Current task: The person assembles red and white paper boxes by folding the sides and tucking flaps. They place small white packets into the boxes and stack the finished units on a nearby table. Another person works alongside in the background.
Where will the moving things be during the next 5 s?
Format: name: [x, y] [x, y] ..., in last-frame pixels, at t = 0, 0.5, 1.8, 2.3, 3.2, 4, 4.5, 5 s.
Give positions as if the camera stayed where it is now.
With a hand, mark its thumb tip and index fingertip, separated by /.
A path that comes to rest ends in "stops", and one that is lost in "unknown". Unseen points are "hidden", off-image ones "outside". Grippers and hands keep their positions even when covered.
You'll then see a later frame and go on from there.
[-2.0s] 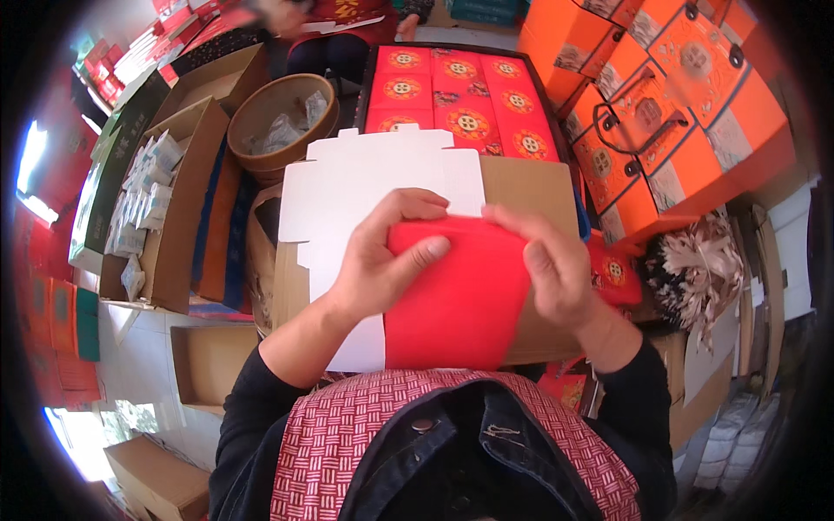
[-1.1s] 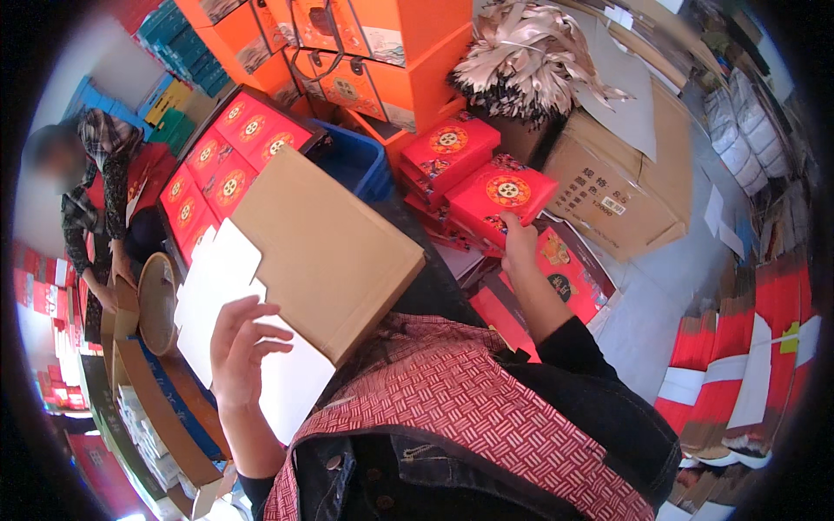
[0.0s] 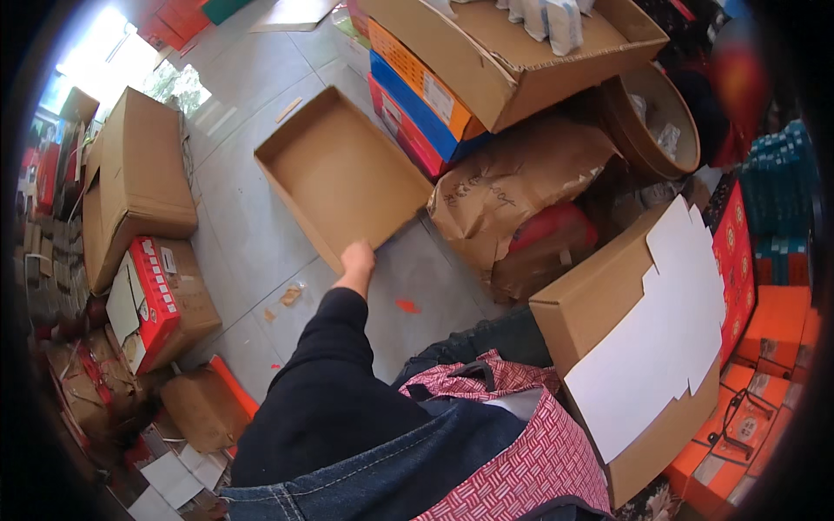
empty blue-sided cardboard tray: [341, 176] [246, 266] [85, 277] stops
cardboard tray of white packets: [515, 46] [515, 46] [575, 56] [570, 103] [639, 207] [703, 163] [656, 309] [634, 337]
stack of flat red-and-white box blanks: [654, 326] [654, 326] [654, 326] [654, 326] [654, 326] [676, 368] [756, 430] hidden
left hand: [370, 259]/[366, 250] [343, 245]/[338, 238] [429, 72]/[439, 66] [377, 151]/[395, 119] [321, 147]/[399, 123] outside/[496, 3] [502, 205]/[575, 169] [617, 188]/[613, 158]
right hand: [681, 516]/[689, 517] [736, 423]/[745, 413] [653, 428]/[660, 425] [640, 440]/[635, 430] [602, 493]/[600, 468] [626, 499]/[644, 484] unknown

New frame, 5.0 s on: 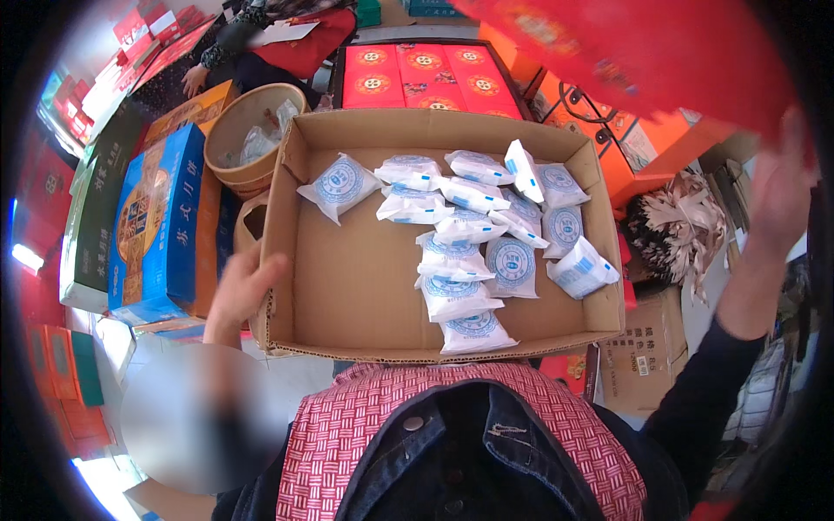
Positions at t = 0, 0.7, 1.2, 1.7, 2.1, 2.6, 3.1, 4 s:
stack of flat red-and-white box blanks: [639, 52] [436, 198] [431, 163] [443, 158] [458, 147] [448, 150] [443, 168] [451, 255]
left hand: [269, 261]/[266, 241] [387, 308]/[409, 255] [401, 262]/[402, 251] [400, 245]/[384, 232] [395, 219]/[393, 226] [401, 203]/[403, 218] [389, 263]/[402, 194] [386, 277]/[387, 243]
right hand: [756, 136]/[748, 94] [485, 313]/[469, 261] [501, 263]/[500, 252] [489, 248]/[495, 248] [509, 218]/[516, 223] [530, 226]/[523, 208] [551, 230]/[536, 213] [527, 265]/[513, 245]

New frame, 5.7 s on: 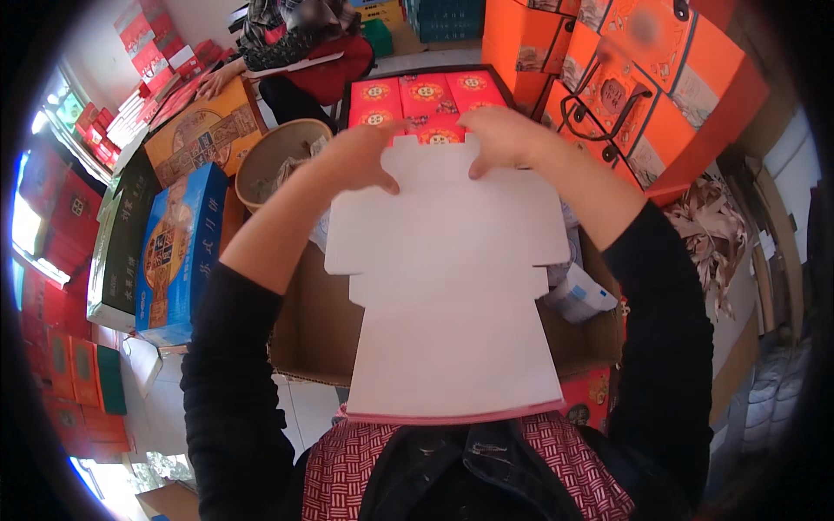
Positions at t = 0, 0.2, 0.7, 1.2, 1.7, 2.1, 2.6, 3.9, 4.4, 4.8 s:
stack of flat red-and-white box blanks: [450, 274] [451, 283] [458, 297] [457, 311] [477, 293] [478, 319] [480, 312] [390, 199] stops
single red-and-white folding box: hidden hidden hidden hidden hidden [480, 321] [482, 313] [462, 294] [407, 203] [498, 269]
left hand: [386, 188]/[397, 127] [396, 185]/[404, 135] [430, 200]/[421, 213] [427, 218]/[410, 219] [330, 257]/[333, 225] [421, 393]/[436, 358] [411, 380]/[421, 357] [422, 316]/[422, 306] [309, 216]/[320, 146] [378, 283]/[389, 242]
right hand: [481, 173]/[470, 127] [481, 177]/[476, 152] [483, 195]/[491, 198] [444, 204]/[477, 195] [617, 357]/[604, 308] [572, 400]/[566, 354] [559, 402]/[558, 369] [472, 284]/[474, 283] [455, 191]/[458, 158] [547, 136]/[493, 147]

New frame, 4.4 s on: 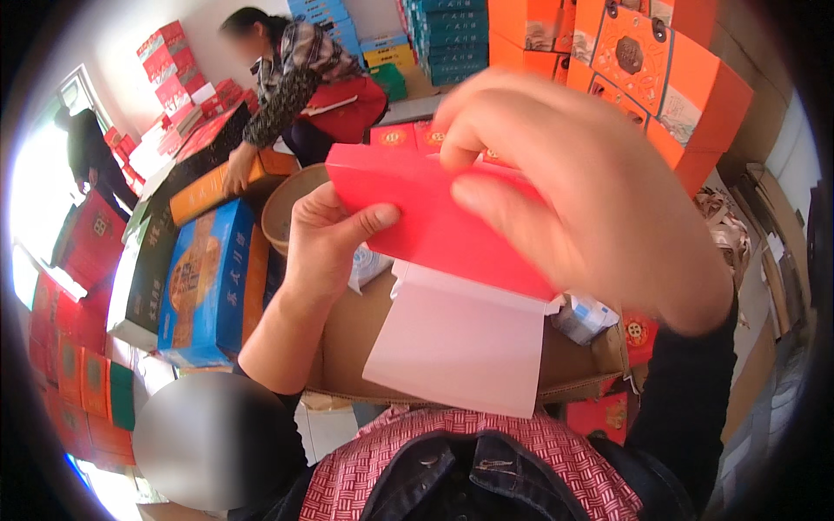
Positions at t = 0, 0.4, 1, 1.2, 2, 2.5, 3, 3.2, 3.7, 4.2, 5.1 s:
single red-and-white folding box: [443, 215] [515, 282] [495, 315] [485, 318] [450, 316] stops
left hand: [365, 225]/[374, 173] [415, 287]/[425, 256] [445, 317]/[423, 258] [455, 331]/[444, 265] [446, 350]/[413, 308] [453, 354]/[420, 304] [457, 349]/[422, 301] [457, 352]/[422, 297] [446, 331]/[445, 316] [441, 327]/[440, 314] [416, 316]/[414, 296]
right hand: [475, 199]/[477, 179] [558, 169]/[513, 180] [493, 247]/[481, 269] [491, 260]/[481, 259] [466, 310]/[430, 266] [460, 290]/[427, 265] [458, 278]/[430, 257] [450, 279]/[425, 257] [458, 288]/[431, 264] [450, 290]/[432, 271] [455, 290]/[434, 276]

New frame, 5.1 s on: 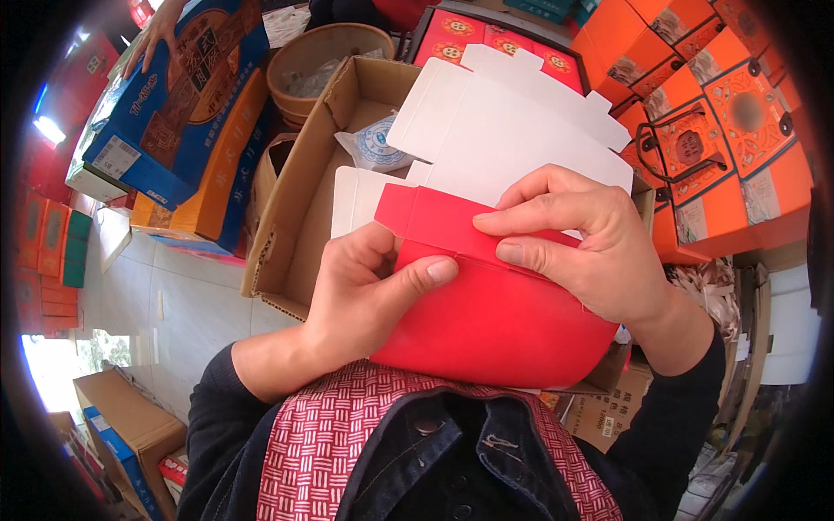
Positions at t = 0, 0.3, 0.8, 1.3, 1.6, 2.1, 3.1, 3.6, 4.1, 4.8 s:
single red-and-white folding box: [489, 287] [485, 288] [490, 287] [490, 287] [490, 290] [487, 291] [497, 112] [482, 122] [484, 120] [467, 117]
left hand: [434, 266]/[434, 232] [425, 259]/[429, 231] [405, 242]/[428, 242] [412, 236]/[428, 242] [413, 235]/[427, 233] [410, 241]/[419, 232] [510, 243]/[515, 226] [486, 221]/[494, 200] [472, 224]/[487, 206] [456, 227]/[470, 202]
right hand: [505, 253]/[486, 224] [499, 256]/[483, 223] [501, 253]/[479, 220] [495, 259]/[480, 236] [496, 262]/[480, 238] [498, 282]/[478, 256] [535, 205]/[568, 133] [524, 210]/[540, 139] [520, 210]/[530, 147] [508, 217]/[514, 172]

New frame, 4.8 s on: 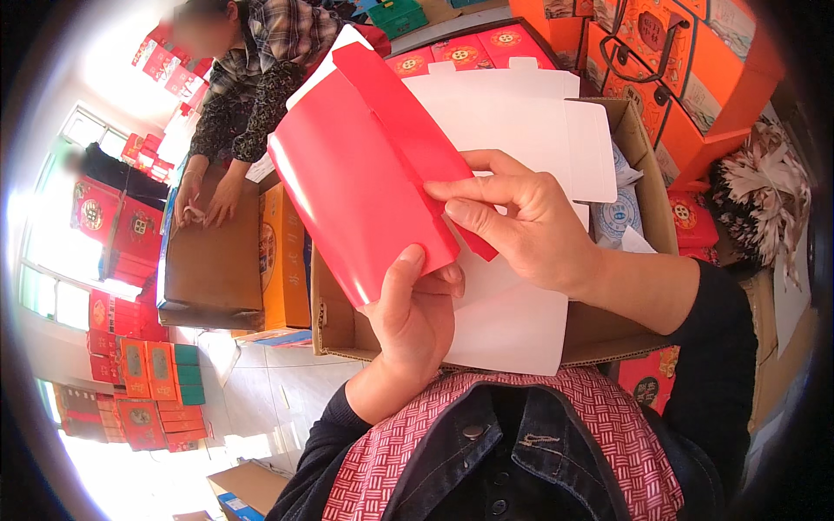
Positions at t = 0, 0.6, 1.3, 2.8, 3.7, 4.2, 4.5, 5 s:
single red-and-white folding box: [374, 169] [384, 159] [387, 151] [381, 167] [366, 173] [388, 165] [446, 127] [439, 194]
left hand: [407, 249]/[421, 224] [414, 237]/[425, 219] [426, 234]/[428, 218] [425, 235]/[435, 219] [428, 243]/[441, 222] [477, 245]/[472, 222] [530, 403]/[543, 357] [410, 202]/[305, 141]
right hand: [454, 219]/[435, 184] [464, 202]/[448, 147] [470, 200]/[465, 165] [465, 225]/[450, 182] [462, 231]/[449, 192] [457, 216]/[481, 131] [499, 151]/[503, 96] [498, 150]/[501, 56]

